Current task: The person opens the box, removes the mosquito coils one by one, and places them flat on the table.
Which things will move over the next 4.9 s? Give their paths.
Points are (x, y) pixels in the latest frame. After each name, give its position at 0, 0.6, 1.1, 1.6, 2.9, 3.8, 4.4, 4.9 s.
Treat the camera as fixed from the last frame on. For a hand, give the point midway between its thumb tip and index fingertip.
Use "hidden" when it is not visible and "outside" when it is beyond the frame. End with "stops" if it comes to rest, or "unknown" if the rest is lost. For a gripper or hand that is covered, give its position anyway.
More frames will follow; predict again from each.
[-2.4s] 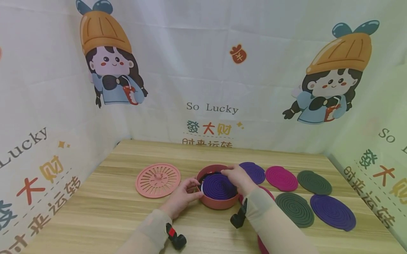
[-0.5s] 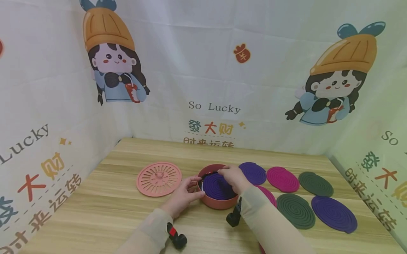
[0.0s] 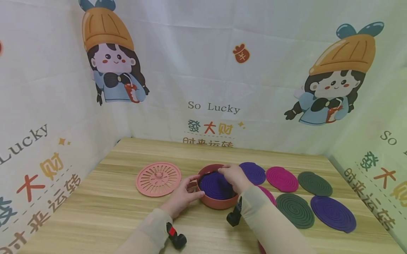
purple mosquito coil: (217, 186) (216, 185) (216, 185) (215, 185) (214, 183) (215, 183) (216, 181) (222, 177)
right hand: (214, 166) (214, 168) (215, 168) (217, 165) (216, 167) (214, 168) (218, 167) (226, 163)

